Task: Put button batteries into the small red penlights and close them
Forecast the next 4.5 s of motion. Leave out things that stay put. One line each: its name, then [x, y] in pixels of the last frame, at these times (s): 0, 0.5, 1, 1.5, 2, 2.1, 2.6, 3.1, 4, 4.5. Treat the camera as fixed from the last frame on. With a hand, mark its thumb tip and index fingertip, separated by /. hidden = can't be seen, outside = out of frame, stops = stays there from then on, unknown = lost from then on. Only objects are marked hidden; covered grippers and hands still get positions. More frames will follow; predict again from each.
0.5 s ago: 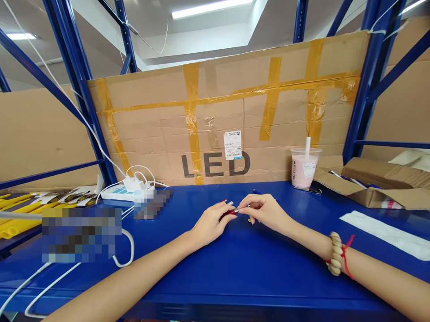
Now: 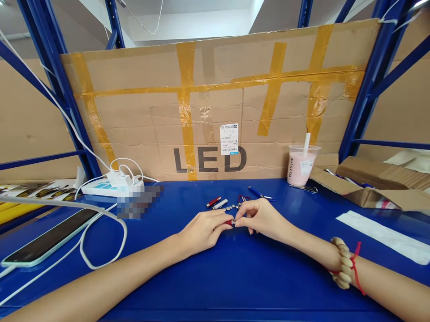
red penlight barrel: [228, 223] [227, 218] [221, 209] [225, 216] [225, 222] [224, 222] [223, 219] [215, 204] stops
silver button battery: hidden hidden [230, 207] [233, 216] [234, 222] [234, 222] [233, 219] hidden hidden hidden
left hand: [231, 224]/[236, 225] [229, 220]/[237, 213] [224, 209]/[231, 207] [228, 218]/[235, 220] [231, 225]/[234, 223] [230, 225]/[233, 223] [230, 221]/[234, 215] [222, 203]/[227, 204] stops
right hand: [232, 225]/[237, 225] [230, 221]/[235, 224] [233, 210]/[230, 204] [240, 211]/[234, 216] [235, 219]/[237, 224] [233, 219]/[237, 224] [231, 219]/[235, 226] [248, 192]/[252, 195] [242, 203]/[237, 205] [241, 206]/[240, 206]

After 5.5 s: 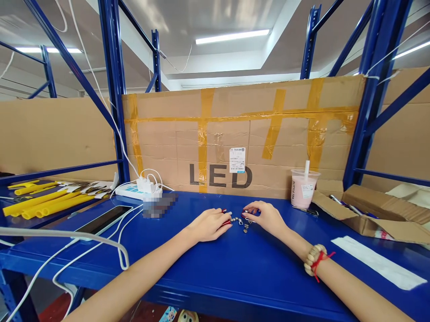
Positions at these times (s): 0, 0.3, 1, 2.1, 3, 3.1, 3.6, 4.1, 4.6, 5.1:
left hand: [232, 225]/[231, 222] [231, 225]/[230, 221] [226, 223]/[224, 219] [226, 222]/[223, 220] stops

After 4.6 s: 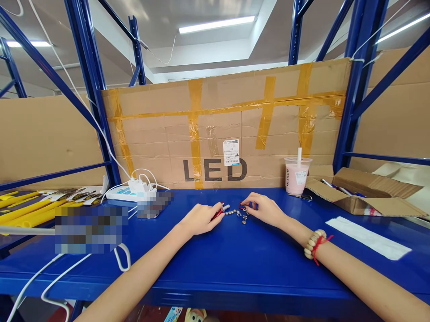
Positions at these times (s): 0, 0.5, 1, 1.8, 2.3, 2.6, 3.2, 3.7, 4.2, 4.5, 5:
red penlight barrel: [218, 213] [217, 212] [217, 213] [217, 213] [218, 213] [217, 214] [218, 216] [220, 216] [215, 210] [213, 207] [200, 196]
left hand: [223, 214]/[220, 212] [222, 214]/[218, 213] [222, 214]/[218, 213] [221, 214]/[218, 213] [222, 214]/[218, 213] [222, 214]/[219, 212] [223, 218]/[222, 211] [224, 218]/[223, 210] [223, 211]/[222, 208] [221, 207]/[216, 206] [205, 195]/[204, 195]
right hand: [247, 207]/[242, 207] [247, 207]/[242, 207] [247, 207]/[241, 207] [247, 207]/[241, 207] [247, 207]/[241, 207] [247, 207]/[241, 207] [245, 207]/[240, 207] [245, 208]/[241, 207] [244, 201]/[238, 198] [228, 207]/[224, 198] [207, 198]/[206, 191]

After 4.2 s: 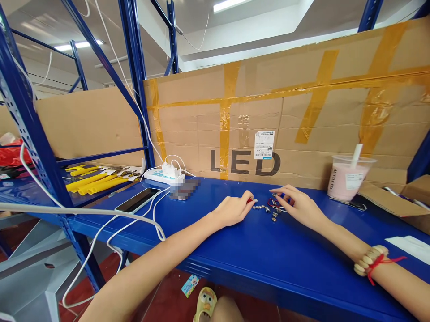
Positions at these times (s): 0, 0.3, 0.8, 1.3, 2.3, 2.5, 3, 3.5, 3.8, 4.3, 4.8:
red penlight barrel: [245, 202] [242, 198] [229, 186] [215, 179] [205, 177] [205, 177] [208, 177] [227, 187] [231, 189] [236, 192] [237, 193]
left hand: [253, 203]/[251, 201] [251, 200]/[246, 197] [235, 185]/[232, 185] [218, 180]/[216, 180] [207, 176]/[208, 177] [207, 175]/[208, 177] [211, 176]/[212, 176] [234, 186]/[232, 188] [241, 187]/[235, 189] [251, 191]/[240, 195] [246, 190]/[241, 196]
right hand: [277, 197]/[270, 194] [259, 201]/[254, 191] [236, 189]/[235, 182] [169, 183]/[161, 185] [131, 214]/[134, 200] [132, 215]/[136, 203] [154, 190]/[152, 183] [241, 193]/[235, 187] [244, 196]/[240, 191] [246, 197]/[248, 198] [250, 194]/[248, 195]

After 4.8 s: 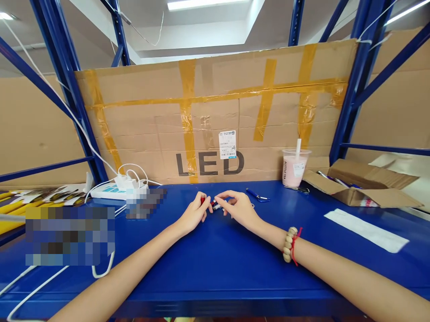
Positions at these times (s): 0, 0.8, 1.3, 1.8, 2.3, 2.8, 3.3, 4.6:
red penlight barrel: [203, 200] [211, 207] [215, 216] [217, 215] [215, 211] [213, 207] [214, 208] [217, 211]
silver button battery: [214, 199] [216, 202] [221, 214] hidden hidden hidden hidden hidden
left hand: [211, 196]/[208, 203] [217, 206]/[217, 211] [219, 216]/[223, 219] [218, 217]/[222, 221] [217, 213]/[224, 209] [215, 207]/[221, 208] [218, 209]/[222, 210] [217, 212]/[218, 214]
right hand: [215, 199]/[214, 200] [217, 201]/[217, 201] [221, 213]/[223, 218] [219, 213]/[225, 227] [216, 210]/[224, 222] [217, 206]/[221, 214] [221, 208]/[221, 207] [224, 207]/[225, 211]

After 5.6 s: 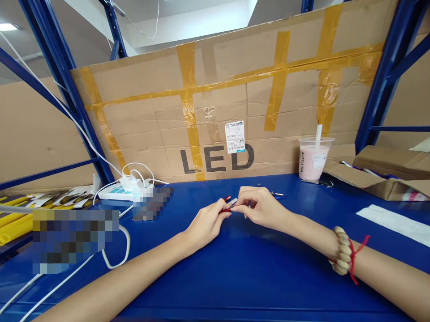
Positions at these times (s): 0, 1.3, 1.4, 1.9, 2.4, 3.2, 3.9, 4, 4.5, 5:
red penlight barrel: [226, 210] [227, 210] [228, 211] [226, 219] [225, 214] [230, 218] [226, 217] stops
small white plastic tube: [232, 202] [232, 202] [232, 202] [232, 202] [232, 202] [232, 202] [228, 207] [228, 208] [224, 190] [228, 198]
left hand: [227, 211]/[227, 215] [229, 210]/[236, 213] [229, 212]/[235, 215] [230, 219]/[231, 221] [231, 216]/[233, 216] [233, 209]/[238, 203] [225, 207]/[226, 204] [225, 208]/[224, 207] [225, 197]/[224, 192] [228, 204]/[228, 197]
right hand: [233, 206]/[237, 212] [235, 210]/[237, 205] [235, 213]/[237, 207] [233, 216]/[237, 225] [228, 213]/[240, 227] [257, 203]/[271, 210] [238, 207]/[236, 207] [236, 211]/[234, 210] [237, 212]/[239, 210] [236, 192]/[232, 192]

